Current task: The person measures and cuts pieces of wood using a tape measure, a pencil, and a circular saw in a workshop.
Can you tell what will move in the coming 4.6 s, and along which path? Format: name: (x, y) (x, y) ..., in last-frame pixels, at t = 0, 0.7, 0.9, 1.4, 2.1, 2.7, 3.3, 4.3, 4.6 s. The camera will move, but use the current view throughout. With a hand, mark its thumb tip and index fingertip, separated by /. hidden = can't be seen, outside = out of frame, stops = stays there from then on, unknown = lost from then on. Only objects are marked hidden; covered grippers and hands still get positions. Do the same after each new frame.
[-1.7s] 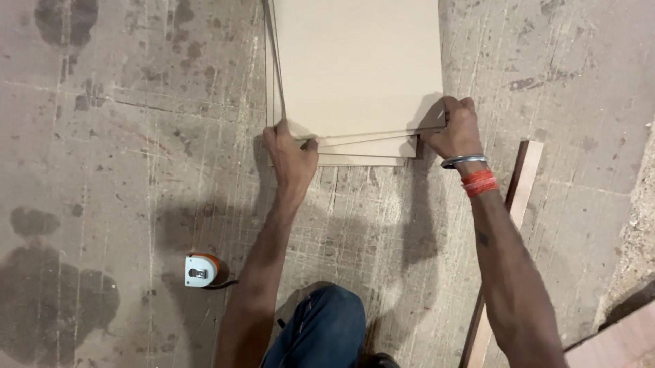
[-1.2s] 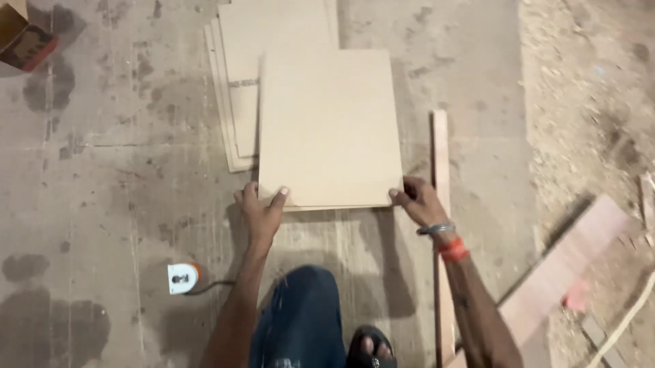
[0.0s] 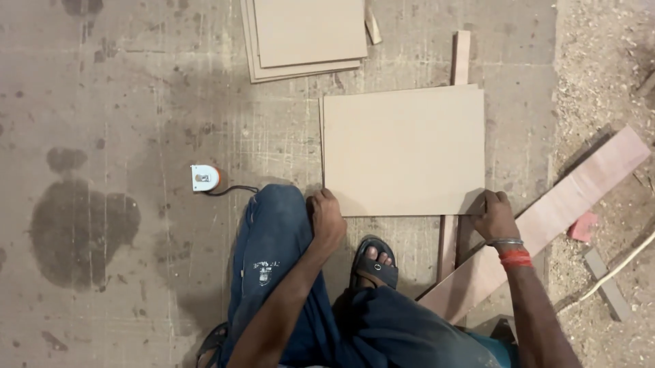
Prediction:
small bunch of beige MDF boards: (403, 153) (411, 136) (411, 136) (414, 145) (413, 143) (415, 135) (413, 138) (420, 128) (419, 133)
left hand: (332, 214)/(326, 191) (328, 189)/(327, 175) (328, 190)/(327, 176) (330, 195)/(327, 179) (354, 115)/(338, 107) (355, 110)/(342, 101) (355, 105)/(339, 96) (353, 160)/(339, 139) (335, 187)/(336, 166)
right hand: (475, 215)/(483, 195) (475, 209)/(484, 189) (475, 209)/(485, 188) (480, 218)/(488, 196) (484, 153)/(494, 147) (486, 138)/(496, 133) (483, 138)/(495, 129) (484, 177)/(494, 161) (487, 203)/(489, 184)

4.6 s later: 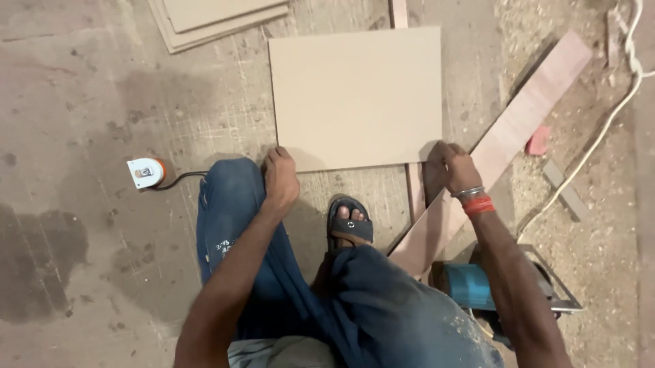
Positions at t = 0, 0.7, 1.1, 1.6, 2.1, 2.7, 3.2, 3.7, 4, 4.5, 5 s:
small bunch of beige MDF boards: (358, 101) (361, 120) (362, 125) stops
orange and white tape measure: (147, 173) (147, 173) (147, 173) (147, 173) (147, 173) (140, 209) (100, 218) (341, 141) (403, 134) (486, 66) (482, 70)
red pencil: hidden hidden hidden (232, 226) (272, 182) (435, 153) (405, 170) (394, 131) (415, 122) (492, 74) (487, 71)
left hand: (284, 174)/(280, 152) (291, 169)/(267, 153) (203, 243)/(176, 232) (235, 235)/(217, 230) (258, 170)/(245, 150) (188, 191)/(148, 187) (132, 208)/(89, 226) (334, 154)/(330, 128) (385, 140)/(383, 135) (271, 90)/(267, 92) (338, 91)/(325, 67)
right hand: (438, 163)/(438, 142) (435, 164)/(446, 147) (420, 187)/(430, 169) (398, 206)/(402, 191) (357, 207)/(361, 187) (412, 160)/(422, 129) (394, 162)/(386, 147) (377, 129)/(375, 113) (391, 136)/(399, 112) (467, 81)/(477, 78) (465, 75)/(473, 71)

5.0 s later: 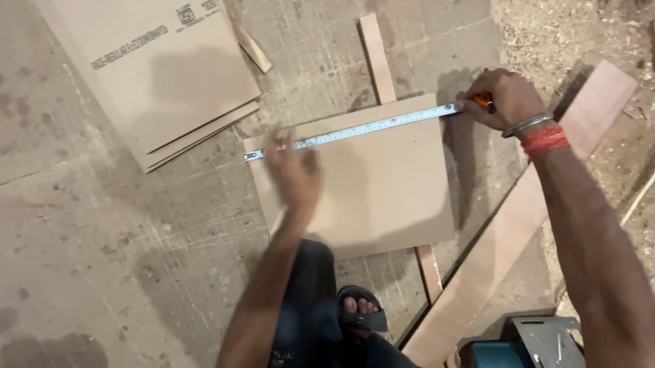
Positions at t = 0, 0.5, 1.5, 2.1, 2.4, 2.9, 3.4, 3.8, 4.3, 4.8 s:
orange and white tape measure: (481, 102) (484, 104) (447, 106) (447, 107) (451, 108) (455, 106) (452, 113) (451, 118) stops
red pencil: (489, 100) (490, 102) (455, 105) (454, 106) (458, 108) (460, 108) (425, 105) (406, 93) (410, 105) (411, 106)
left hand: (315, 151)/(295, 130) (447, 150)/(433, 115) (442, 145)/(426, 112) (438, 148)/(423, 114) (439, 150)/(422, 116) (435, 149)/(421, 118) (432, 151)/(420, 121) (434, 157)/(424, 138) (433, 162)/(422, 145) (433, 164)/(423, 146)
right hand: (462, 107)/(472, 99) (465, 104)/(472, 101) (440, 114)/(440, 97) (431, 108)/(436, 103) (432, 113)/(440, 106) (438, 111)/(445, 105) (405, 100)/(398, 97) (389, 115)/(386, 111) (384, 128)/(381, 123) (384, 130)/(383, 124)

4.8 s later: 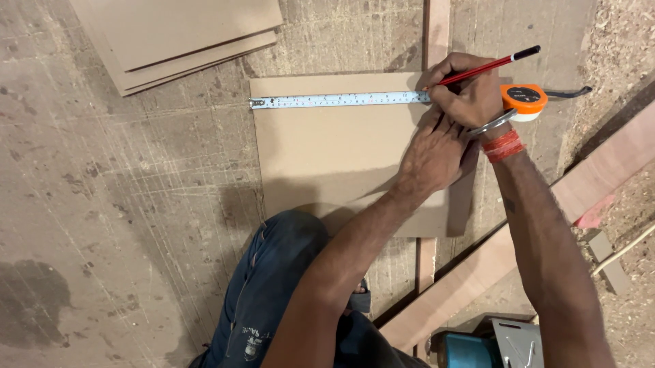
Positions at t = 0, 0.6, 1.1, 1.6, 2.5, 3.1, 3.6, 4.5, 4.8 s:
orange and white tape measure: (523, 101) (512, 97) (493, 149) (480, 197) (506, 217) (501, 214) (500, 218) (498, 226) (498, 226)
red pencil: (482, 68) (502, 96) (497, 166) (479, 219) (505, 234) (503, 229) (517, 241) (462, 218) (464, 219)
left hand: (477, 146)/(470, 119) (479, 144)/(477, 102) (405, 210)/(410, 176) (396, 240)/(402, 212) (449, 237)/(463, 209) (453, 241)/(469, 213) (454, 244)/(467, 217) (441, 253)/(445, 243) (440, 255)/(446, 244)
right hand: (436, 90)/(437, 82) (495, 73)/(491, 68) (469, 144)/(480, 141) (455, 197)/(466, 190) (482, 212)/(490, 204) (482, 208)/(487, 199) (487, 198)/(478, 196) (419, 218)/(426, 212) (420, 218)/(425, 212)

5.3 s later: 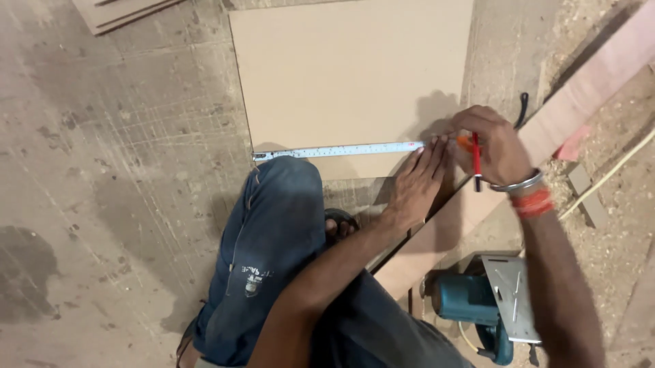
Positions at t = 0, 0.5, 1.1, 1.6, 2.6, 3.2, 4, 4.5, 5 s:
small bunch of beige MDF boards: (352, 92) (352, 92) (352, 92) (360, 55) (383, 60) (389, 52) stops
orange and white tape measure: (471, 142) (357, 103) (177, 124) stops
red pencil: (477, 158) (369, 125) (142, 171) (110, 136) stops
wide pinkish plywood strip: (517, 155) (517, 155) (517, 155) (517, 155) (516, 160) (516, 154) (430, 1) outside (421, 4)
left hand: (425, 187)/(442, 153) (389, 145)/(348, 103) (157, 148)/(153, 148) (254, 72)/(241, 58) (283, 79)/(267, 67) (288, 73)/(262, 52) outside outside outside
right hand: (456, 150)/(450, 131) (349, 107)/(340, 62) (254, 138)/(251, 87) (458, 75)/(462, 61) (493, 125)/(528, 118) (460, 200)/(508, 187) (398, 133)/(456, 119) (393, 134)/(447, 118) (391, 138)/(442, 120)

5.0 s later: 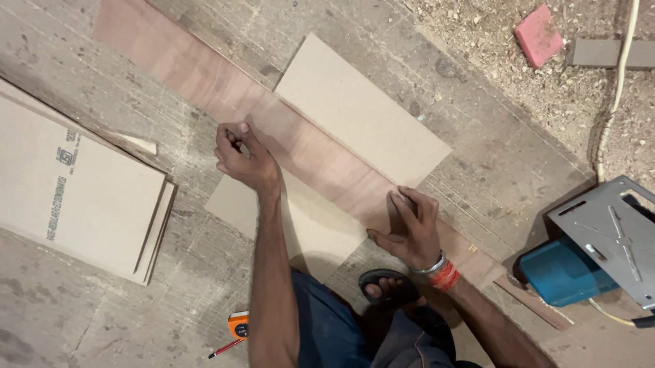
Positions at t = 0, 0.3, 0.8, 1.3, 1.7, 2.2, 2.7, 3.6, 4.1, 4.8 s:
wide pinkish plywood strip: (302, 149) (303, 149) (303, 144) (297, 140) (302, 132) (291, 133) (305, 147) (310, 142) stops
teal circular saw: (598, 254) (598, 254) (598, 254) (598, 254) (598, 254) (598, 254) (598, 254) (606, 185) (573, 227) (498, 185)
left hand: (243, 121)/(241, 127) (244, 121)/(244, 129) (246, 117)/(245, 124) (247, 117)/(242, 123) (262, 111)/(243, 110) (248, 120)/(227, 121) (249, 128)/(228, 130) (303, 162)/(247, 137) (316, 149)/(249, 101) (311, 154)/(239, 112)
right hand: (370, 234)/(392, 193) (371, 234)/(393, 194) (369, 234)/(394, 195) (372, 238)/(394, 198) (379, 232)/(391, 193) (404, 197)/(388, 183) (410, 190)/(403, 181) outside (638, 224)/(621, 222) (504, 219)/(505, 199)

